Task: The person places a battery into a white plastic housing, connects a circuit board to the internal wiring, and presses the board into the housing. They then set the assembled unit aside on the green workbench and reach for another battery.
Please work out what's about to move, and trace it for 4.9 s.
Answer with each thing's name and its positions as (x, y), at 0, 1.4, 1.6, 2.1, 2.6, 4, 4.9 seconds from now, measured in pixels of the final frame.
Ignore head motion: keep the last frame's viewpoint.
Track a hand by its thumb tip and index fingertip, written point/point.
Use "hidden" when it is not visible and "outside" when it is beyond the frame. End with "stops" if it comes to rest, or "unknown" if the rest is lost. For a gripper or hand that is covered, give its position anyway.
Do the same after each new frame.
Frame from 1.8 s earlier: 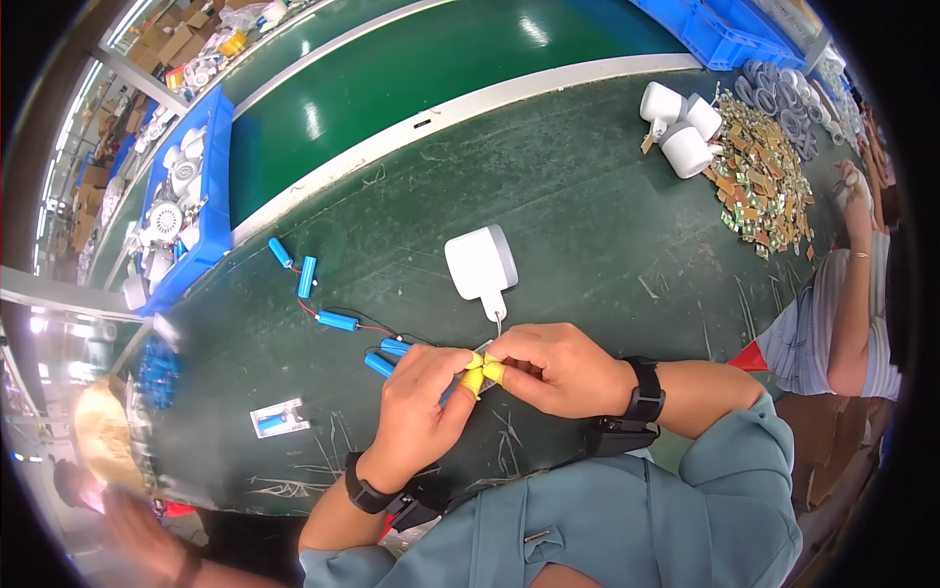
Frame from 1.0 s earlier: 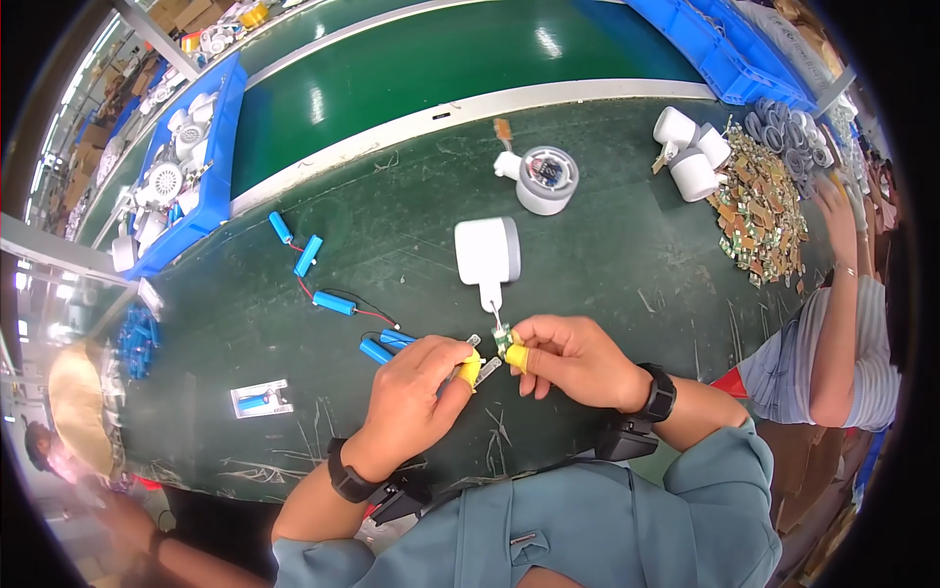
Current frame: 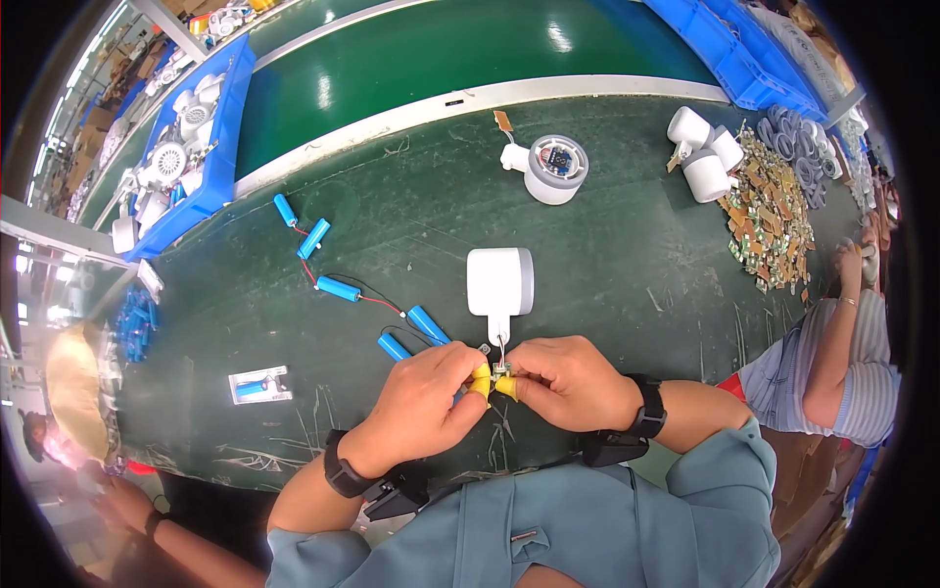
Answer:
white fan housing with wired circuit board: (499, 282) (494, 281) (489, 281) (471, 297) (281, 389) hidden hidden
white fan housing with wired circuit board: (555, 169) (555, 169) (555, 169) (555, 169) (555, 169) (556, 222) (544, 243)
white handle shell with battery: hidden hidden hidden (450, 414) (203, 388) (159, 377) hidden
white handle shell with battery: (260, 385) (260, 385) (260, 385) (260, 385) hidden (268, 384) (470, 393)
left hand: (475, 394)/(479, 370) (459, 390)/(479, 368) (455, 392)/(473, 371) (429, 403)/(448, 382) (176, 385)/(184, 362) (271, 406)/(275, 379) (464, 357)/(478, 338)
right hand: (518, 383)/(513, 377) (505, 379)/(490, 384) (506, 383)/(491, 388) (522, 377)/(516, 384) (514, 388)/(506, 389) (550, 307)/(534, 295) (534, 328)/(513, 333)

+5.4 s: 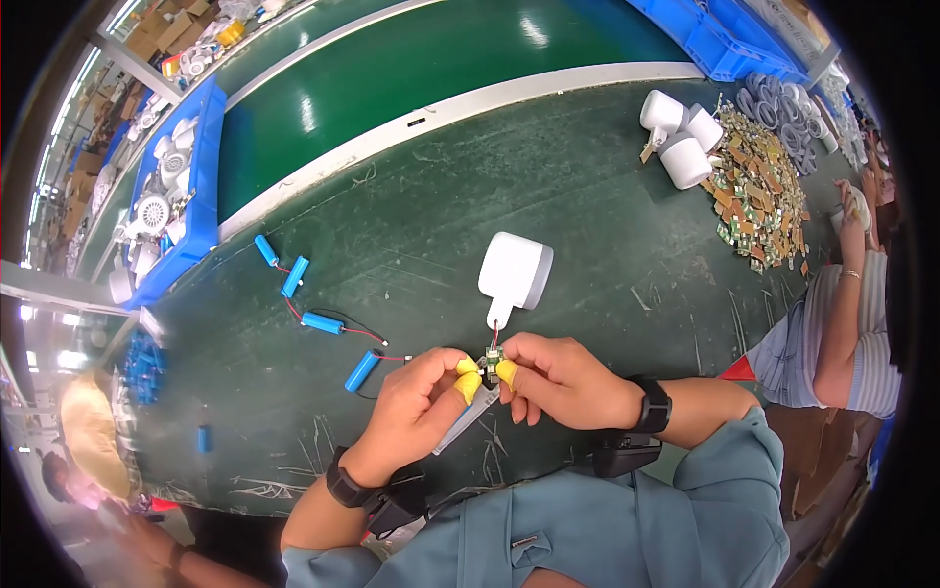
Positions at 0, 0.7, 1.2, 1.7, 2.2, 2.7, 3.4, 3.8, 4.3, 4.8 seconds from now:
white fan housing with wired circuit board: (515, 272) (510, 293) (510, 295) (509, 297) (501, 304) (472, 310) (480, 374) (294, 439) (169, 357) (169, 357)
white handle shell with battery: (464, 419) (461, 433) (465, 435) (472, 439) (466, 439) (459, 439) (308, 465) (231, 467) (161, 405) hidden
left hand: (464, 387)/(467, 369) (466, 400)/(477, 383) (464, 403)/(474, 385) (468, 404)/(479, 388) (449, 410)/(463, 392) (433, 413)/(450, 398) (413, 465)/(431, 449) (217, 452)/(220, 438) (383, 379)/(384, 347) (395, 386)/(409, 358)
right hand: (509, 373)/(498, 374) (510, 391)/(503, 388) (513, 394)/(505, 390) (511, 403)/(506, 386) (503, 397)/(481, 401) (492, 405)/(478, 414) (515, 455)/(508, 452) (520, 449)/(507, 448) (509, 427)/(490, 424) (545, 194)/(539, 184)

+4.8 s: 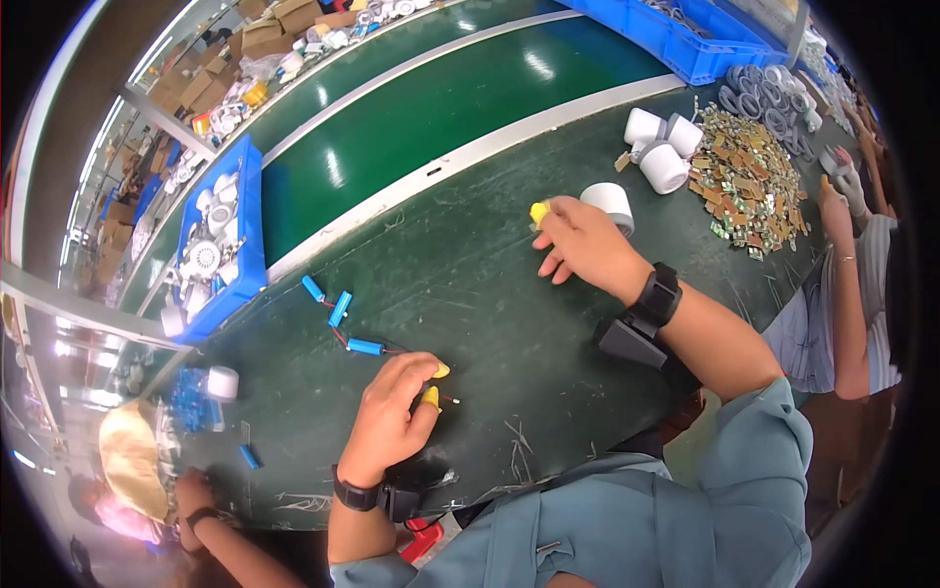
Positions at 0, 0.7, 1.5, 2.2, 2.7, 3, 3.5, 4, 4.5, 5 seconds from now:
white fan housing with wired circuit board: (608, 207) (567, 295) (516, 320) (517, 319) (520, 317) (519, 317) (515, 323) (501, 326) (511, 329) (496, 344)
left hand: (428, 398)/(439, 371) (454, 409)/(468, 387) (467, 410)/(474, 390) (473, 413)/(478, 396) (480, 411)/(484, 391) (480, 410)/(485, 390) (464, 410)/(474, 391) (462, 417)/(472, 399) (456, 415)/(467, 397) (431, 417)/(441, 402)
right hand: (542, 222)/(540, 215) (536, 357)/(523, 368) (508, 395)/(500, 408) (515, 400)/(508, 402) (517, 399)/(512, 400) (517, 396)/(509, 399) (506, 402)/(488, 408) (498, 405)/(487, 416) (524, 419)/(520, 427) (529, 419)/(523, 427)

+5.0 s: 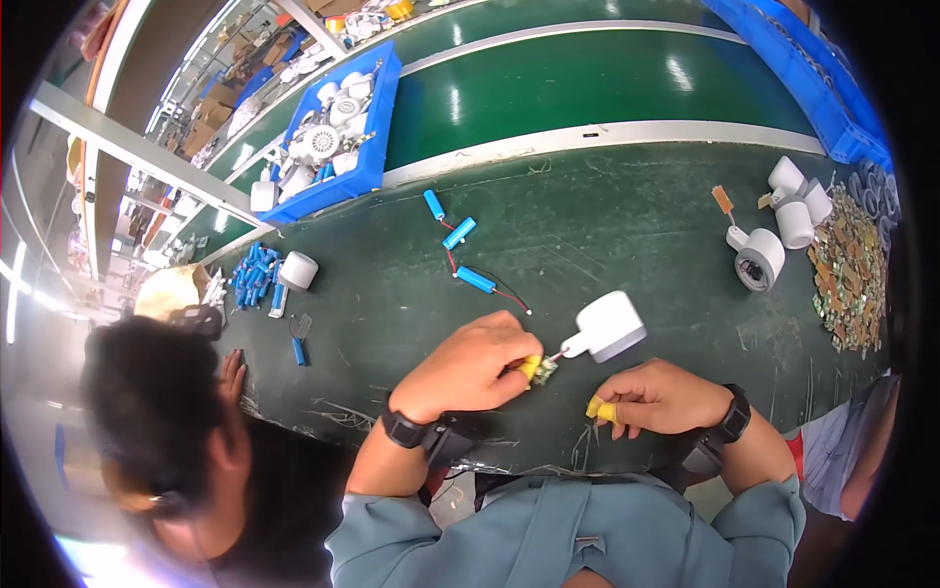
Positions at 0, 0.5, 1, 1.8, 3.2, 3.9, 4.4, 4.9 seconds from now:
white fan housing with wired circuit board: (611, 325) (368, 331) (332, 306) stops
white fan housing with wired circuit board: (759, 259) (759, 259) (759, 259) (743, 237) (643, 298) (637, 300) stops
left hand: (518, 374)/(535, 362) (315, 321)/(321, 306) (500, 311)/(523, 291) (556, 349)/(569, 337) (568, 376)/(581, 353) (556, 369)/(575, 353) (554, 374)/(578, 364) (547, 374)/(568, 361)
right hand: (609, 411)/(597, 416) (610, 409)/(593, 414) (608, 404)/(592, 409) (702, 256)/(698, 256) (602, 378)/(590, 376) (599, 380)/(590, 384) (589, 381)/(575, 388) (592, 384)/(578, 392)

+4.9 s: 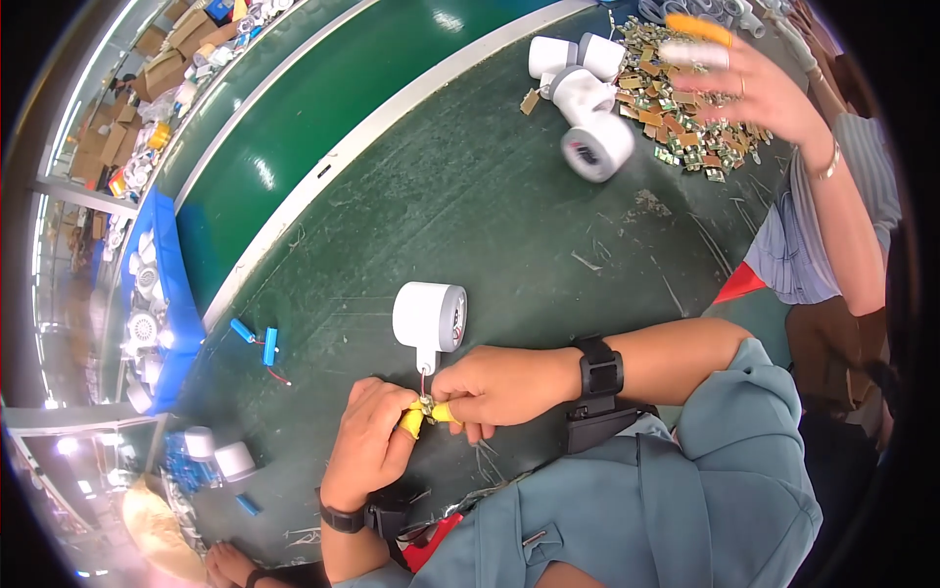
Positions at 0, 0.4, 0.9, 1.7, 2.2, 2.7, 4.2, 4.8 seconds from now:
white fan housing with wired circuit board: (429, 316) (428, 321) (379, 374) (313, 328) stops
white fan housing with wired circuit board: (596, 147) (596, 147) (596, 147) (522, 159) (484, 178) (407, 300) (413, 296) (419, 308)
left hand: (410, 421)/(415, 402) (399, 420)/(404, 399) (310, 421)/(312, 398) (288, 490)/(295, 470) (374, 372)/(373, 349) (422, 399)/(419, 379) (433, 406)/(429, 388) (439, 416)/(433, 399)
right hand: (453, 407)/(449, 418) (463, 400)/(459, 409) (467, 398)/(461, 405) (521, 117)/(513, 92) (463, 240)/(436, 227) (449, 380)/(437, 373) (467, 387)/(457, 388) (470, 396)/(469, 402)

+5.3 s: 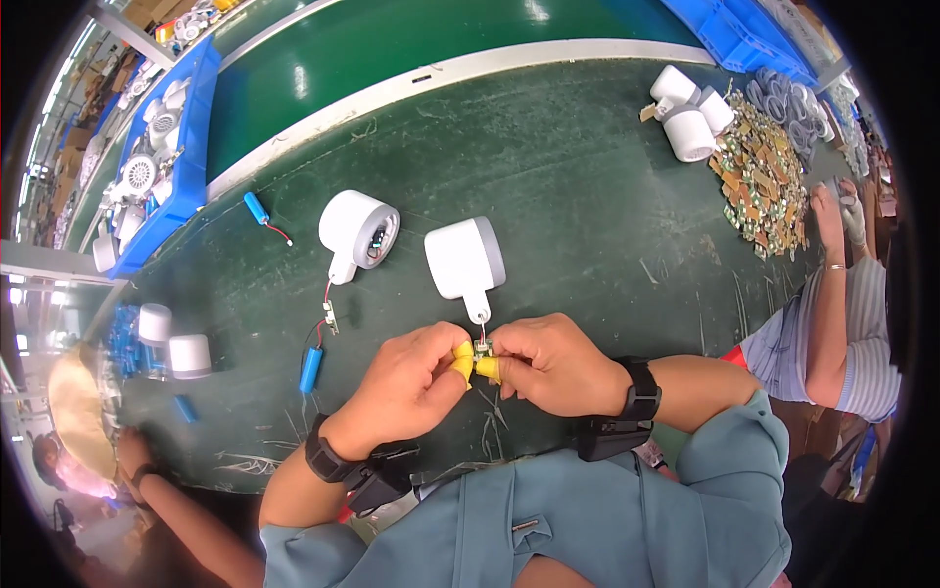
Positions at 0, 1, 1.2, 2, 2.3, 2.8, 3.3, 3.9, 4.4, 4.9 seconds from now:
white fan housing with wired circuit board: (464, 257) (463, 273) (461, 276) (459, 266) (470, 261) stops
white fan housing with wired circuit board: (673, 87) (673, 87) (673, 87) (673, 87) (673, 87) (673, 87) (673, 87) (665, 93) (533, 215) (542, 239)
blue battery with wire lead: (256, 207) (256, 207) (256, 207) (256, 207) (256, 207) (255, 205) (235, 382) hidden hidden hidden
left hand: (455, 373)/(464, 354) (433, 380)/(453, 366) (429, 385)/(448, 370) (374, 328)/(384, 308) (355, 313)/(359, 278) (273, 253)/(281, 226) (201, 337)/(209, 331) (457, 384)/(470, 368) (454, 379)/(465, 356) (463, 369)/(463, 341)
right hand: (497, 362)/(493, 367) (489, 372)/(472, 379) (486, 372)/(470, 379) (500, 354)/(485, 361) (509, 349)/(494, 354) (509, 342)/(491, 348) (614, 148)/(601, 145) (621, 117)/(603, 117) (564, 299)/(546, 315) (515, 343)/(499, 351)

